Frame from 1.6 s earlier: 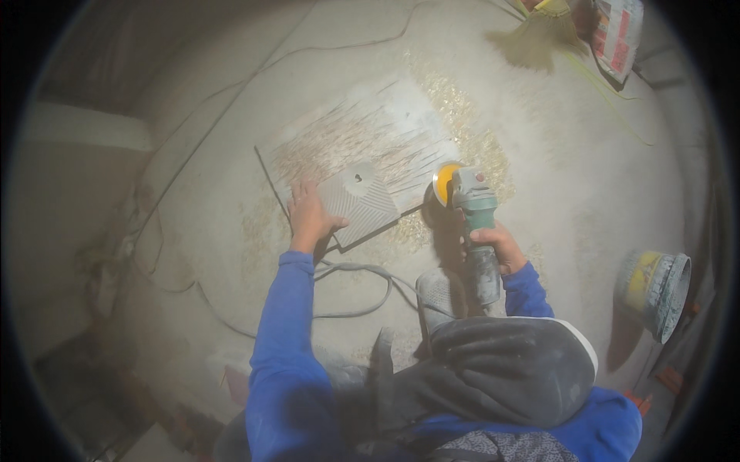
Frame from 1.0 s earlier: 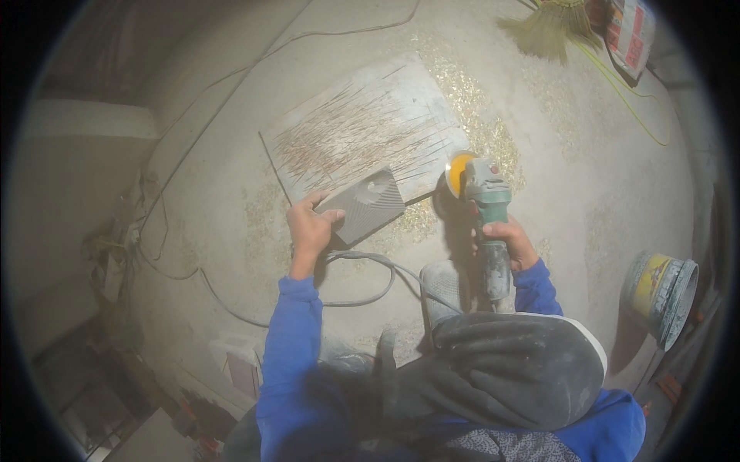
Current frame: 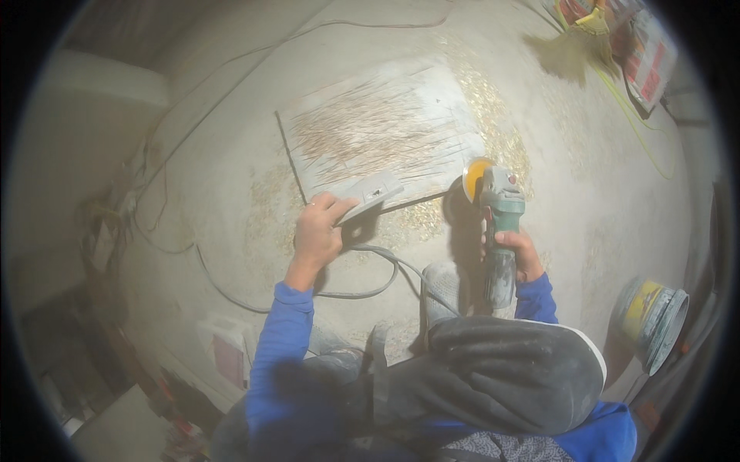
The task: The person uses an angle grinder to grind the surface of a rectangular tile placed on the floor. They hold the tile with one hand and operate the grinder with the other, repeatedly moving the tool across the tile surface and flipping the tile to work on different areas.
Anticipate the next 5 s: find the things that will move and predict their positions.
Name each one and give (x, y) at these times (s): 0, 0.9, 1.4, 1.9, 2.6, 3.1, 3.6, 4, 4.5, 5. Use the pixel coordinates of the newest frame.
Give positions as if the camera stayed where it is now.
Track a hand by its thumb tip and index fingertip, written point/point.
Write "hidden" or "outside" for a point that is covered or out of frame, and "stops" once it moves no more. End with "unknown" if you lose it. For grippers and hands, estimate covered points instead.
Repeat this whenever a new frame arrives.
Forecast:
small grey tile with ribbed back and hole: (365, 198) (351, 179) (347, 173) (352, 181) (363, 205) (352, 179) (350, 177) (356, 195) (368, 217) (371, 210)
left hand: (333, 227)/(352, 202) (333, 191)/(338, 165) (328, 186)/(332, 159) (328, 193)/(342, 166) (330, 229)/(361, 203) (321, 188)/(339, 162) (321, 185)/(329, 164) (327, 216)/(333, 198) (350, 250)/(361, 243) (360, 243)/(368, 233)

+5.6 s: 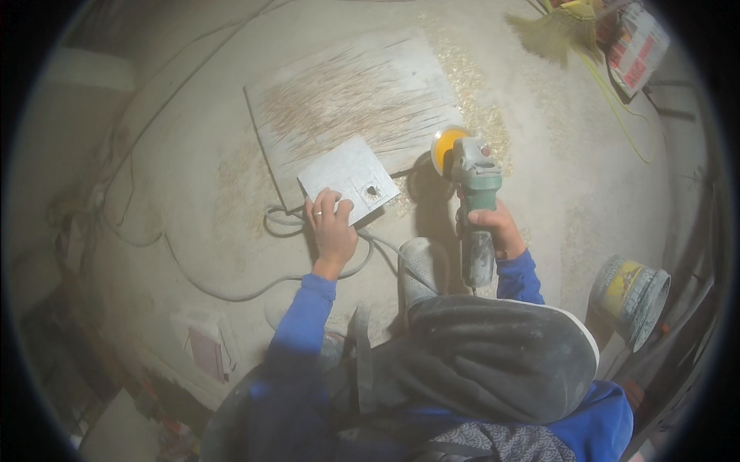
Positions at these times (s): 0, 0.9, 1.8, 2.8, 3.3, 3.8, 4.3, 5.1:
green angle grinder with yellow disc: (480, 199) (415, 184) (429, 185) (406, 159) stops
small grey tile with ribbed back and hole: (348, 182) (336, 156) (325, 154) (335, 149) stops
left hand: (342, 222)/(349, 208) (316, 176)/(314, 152) (325, 105)/(313, 99) (334, 184)/(306, 161) stops
right hand: (473, 215)/(459, 193) (415, 212)/(402, 181) (428, 214)/(419, 184) (416, 186)/(399, 158) stops

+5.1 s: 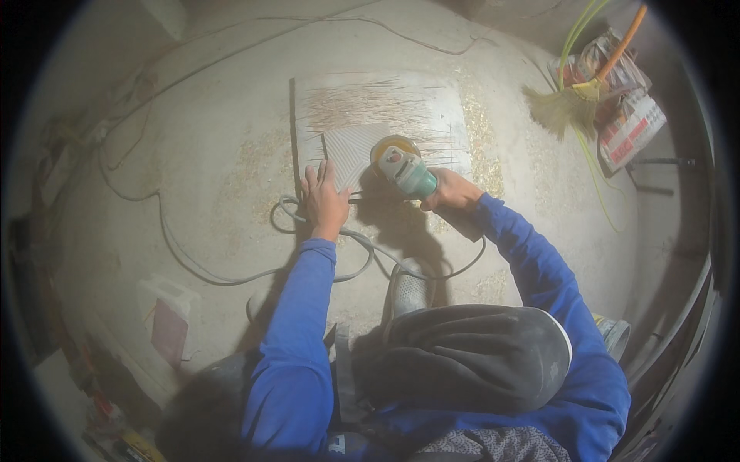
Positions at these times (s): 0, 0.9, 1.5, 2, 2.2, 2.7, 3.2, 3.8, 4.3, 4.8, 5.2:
green angle grinder with yellow disc: (422, 182) (424, 182) (426, 181) (426, 181) (425, 181) (425, 182) (424, 182) (422, 179) (419, 177) (437, 190) (410, 181)
right hand: (424, 208)/(412, 183) (426, 207)/(415, 186) (430, 206)/(419, 184) (430, 206)/(421, 183) (428, 206)/(419, 185) (427, 206)/(418, 184) (427, 206)/(416, 185) (424, 205)/(414, 183) (420, 203)/(413, 182) (437, 212)/(429, 193) (411, 205)/(402, 183)

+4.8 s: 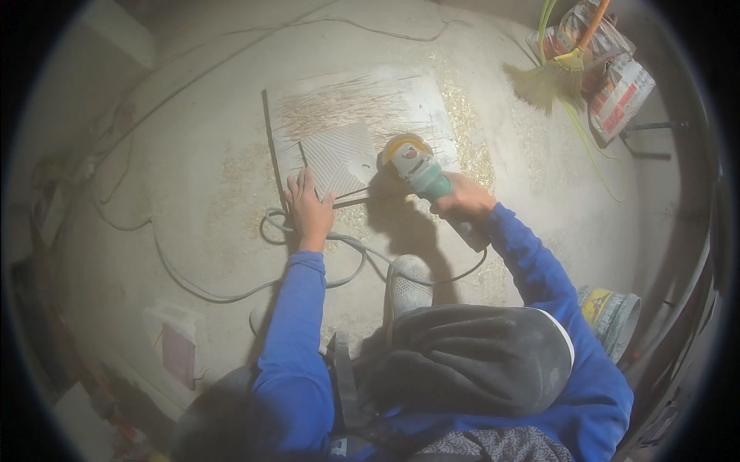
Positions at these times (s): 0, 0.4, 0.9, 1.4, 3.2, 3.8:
green angle grinder with yellow disc: (434, 186) (404, 180) (400, 179) (398, 179) (411, 181) (298, 205)
small grey tile with ribbed back and hole: (340, 161) (335, 161) (333, 162) hidden (409, 159) (409, 159)
right hand: (436, 210)/(426, 190) (408, 204)/(397, 183) (405, 204)/(394, 183) (402, 202)/(390, 182) (427, 186)/(414, 165) (466, 208)/(455, 199)

